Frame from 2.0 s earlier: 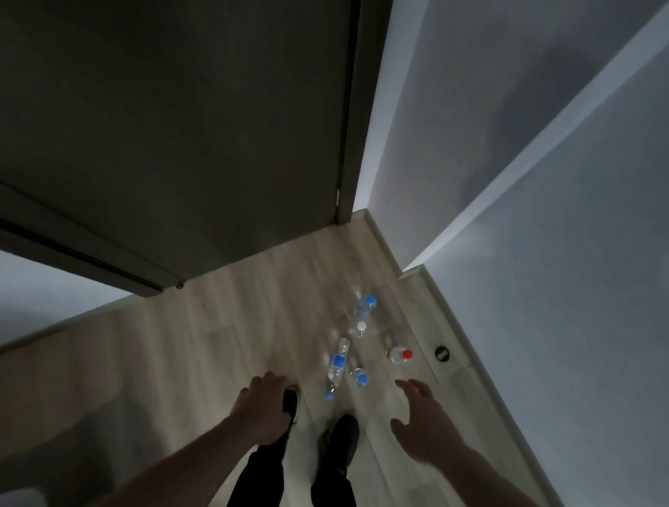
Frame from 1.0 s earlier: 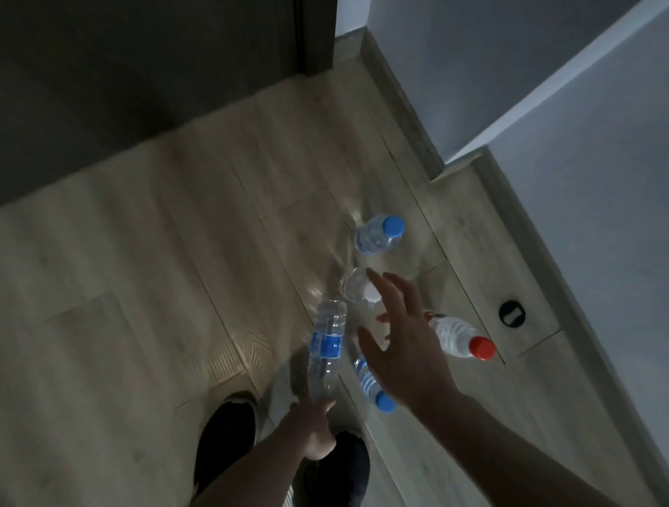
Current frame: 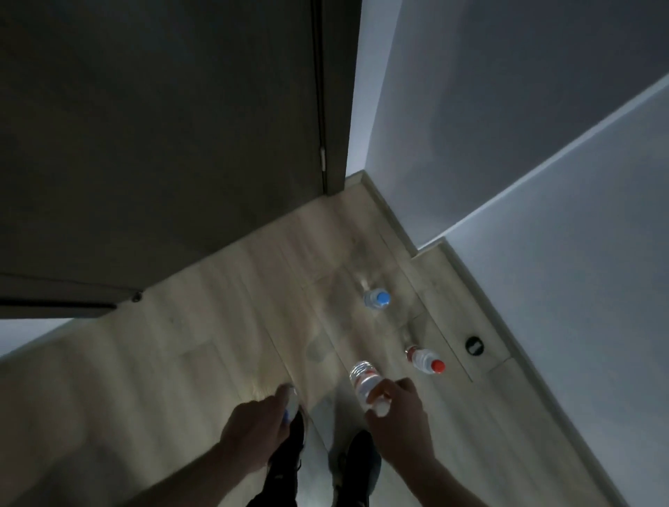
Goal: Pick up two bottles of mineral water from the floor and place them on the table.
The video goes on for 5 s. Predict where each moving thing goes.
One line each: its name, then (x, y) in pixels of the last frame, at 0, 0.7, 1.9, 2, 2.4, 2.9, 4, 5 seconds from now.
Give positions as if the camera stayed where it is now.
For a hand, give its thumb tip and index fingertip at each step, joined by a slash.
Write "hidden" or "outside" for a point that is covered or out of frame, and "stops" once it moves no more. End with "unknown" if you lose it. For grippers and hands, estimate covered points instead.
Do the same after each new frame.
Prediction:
white-capped clear water bottle: (369, 387) outside hidden hidden hidden hidden hidden hidden

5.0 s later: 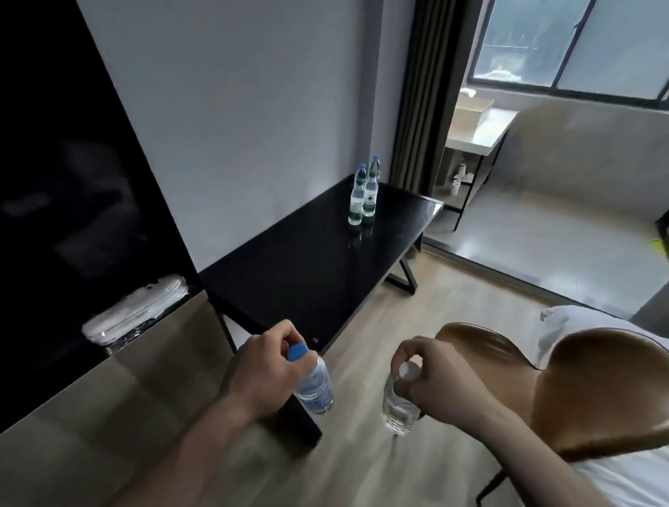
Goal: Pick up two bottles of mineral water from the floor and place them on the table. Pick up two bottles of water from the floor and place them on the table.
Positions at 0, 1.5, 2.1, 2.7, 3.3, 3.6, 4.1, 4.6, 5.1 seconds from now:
blue-capped water bottle: (311, 382) (320, 229) (325, 215) (322, 217) (324, 218) (324, 217) (322, 219) (322, 219) hidden
white-capped clear water bottle: (401, 400) (370, 211) (368, 199) (342, 185) (326, 197) (326, 198) (325, 199) (325, 199) hidden
left hand: (313, 356)/(299, 352) (323, 205)/(318, 207) (324, 190)/(320, 194) (320, 193)/(316, 196) (322, 196)/(318, 199) (322, 194)/(318, 199) (326, 188)/(313, 193) (318, 261)/(301, 261) (295, 380)/(263, 405)
right hand: (399, 390)/(396, 383) (373, 196)/(369, 193) (368, 186)/(367, 185) (342, 172)/(339, 171) (324, 183)/(319, 183) (322, 181)/(315, 184) (329, 172)/(321, 167) (318, 221)/(300, 223) (273, 328)/(241, 343)

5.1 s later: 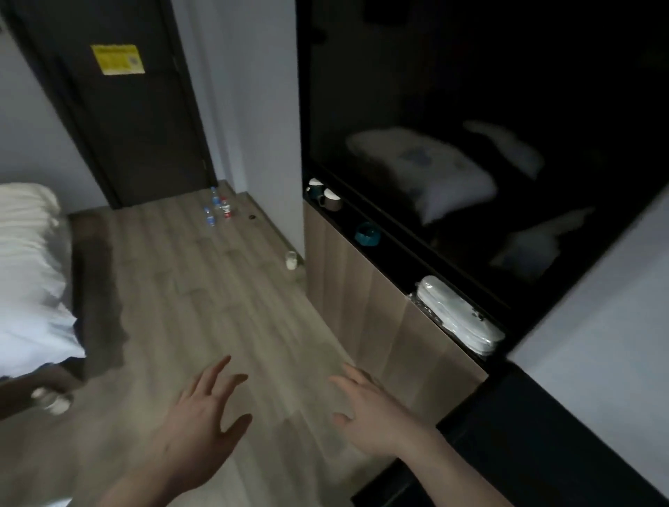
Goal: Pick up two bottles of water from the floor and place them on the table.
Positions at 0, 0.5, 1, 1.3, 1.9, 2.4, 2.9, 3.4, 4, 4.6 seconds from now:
left hand: (253, 415)/(248, 375) (209, 279)/(205, 254) (151, 198)/(149, 196) (119, 174)/(119, 172) (124, 152)/(124, 143) (118, 132)/(115, 126) (126, 121)/(128, 117) (153, 118)/(157, 115) (174, 123)/(179, 125) (200, 166)/(205, 167)
right hand: (333, 408)/(328, 370) (266, 281)/(266, 259) (208, 205)/(209, 191) (173, 182)/(178, 170) (165, 158)/(171, 151) (153, 129)/(157, 125) (159, 122)/(166, 119) (178, 126)/(187, 125) (190, 132)/(200, 135) (204, 175)/(213, 178)

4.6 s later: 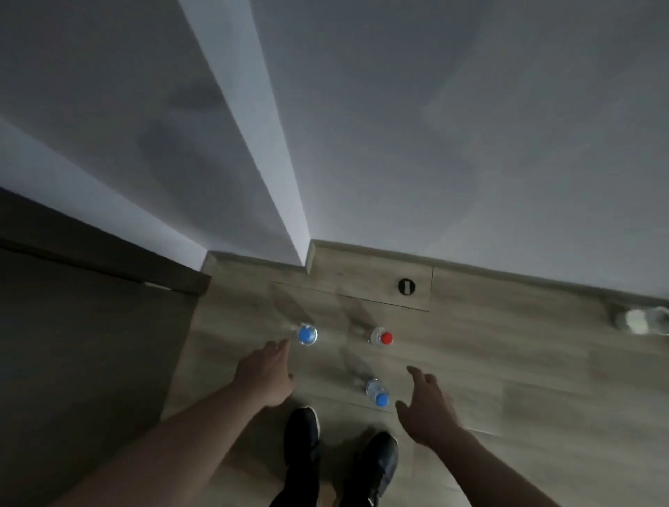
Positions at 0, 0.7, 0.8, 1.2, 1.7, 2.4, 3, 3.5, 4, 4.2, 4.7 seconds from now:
blue-capped water bottle: (307, 335) (312, 341) (311, 353) (299, 454) outside hidden hidden hidden hidden hidden hidden
red-capped water bottle: (382, 337) (381, 342) (381, 349) (403, 461) outside hidden hidden hidden hidden hidden hidden
left hand: (294, 370)/(288, 341) (314, 346)/(309, 330) (315, 351)/(309, 337) (309, 492)/(289, 472) unknown
right hand: (398, 401)/(408, 366) (389, 343)/(394, 339) (389, 346)/(395, 344) (440, 500)/(452, 496) unknown

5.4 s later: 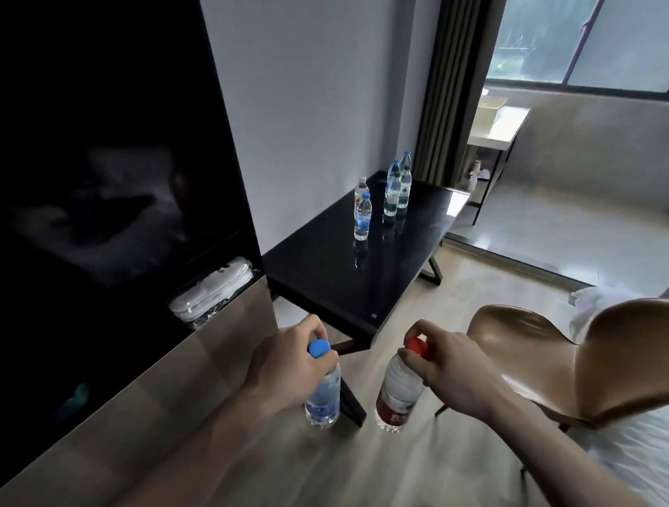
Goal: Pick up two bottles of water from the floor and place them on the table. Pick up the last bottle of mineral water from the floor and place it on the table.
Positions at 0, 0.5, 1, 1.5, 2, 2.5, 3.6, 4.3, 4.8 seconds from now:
blue-capped water bottle: (322, 387) (397, 297) (391, 251) (373, 221) (364, 215) (375, 209) (398, 205) stops
red-capped water bottle: (400, 387) (473, 277) (455, 230) (432, 193) (424, 177) (422, 168) (417, 179) (420, 163) hidden
left hand: (334, 353)/(320, 345) (399, 275)/(391, 274) (392, 230)/(383, 229) (372, 207)/(368, 205) (362, 201)/(359, 202) (371, 196)/(368, 196) (398, 194)/(396, 193) (406, 190)/(390, 187) (389, 233)/(376, 231)
right hand: (401, 351)/(413, 348) (461, 261)/(465, 259) (448, 219)/(449, 218) (431, 187)/(431, 187) (422, 179)/(419, 179) (419, 170)/(416, 170) (411, 181)/(405, 182) (414, 177)/(407, 177) (398, 207)/(384, 209)

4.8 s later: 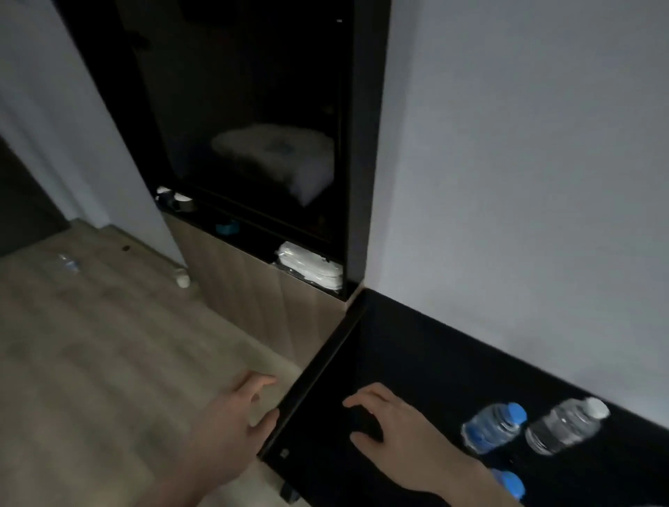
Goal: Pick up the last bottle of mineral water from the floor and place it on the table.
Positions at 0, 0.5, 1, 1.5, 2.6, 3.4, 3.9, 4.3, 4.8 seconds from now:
left hand: (274, 410)/(276, 383) (51, 364)/(50, 336) outside outside outside outside outside outside outside
right hand: (345, 433)/(337, 399) (142, 343)/(137, 317) (83, 278)/(79, 257) (12, 241)/(13, 224) outside outside outside outside (26, 228)/(37, 228)

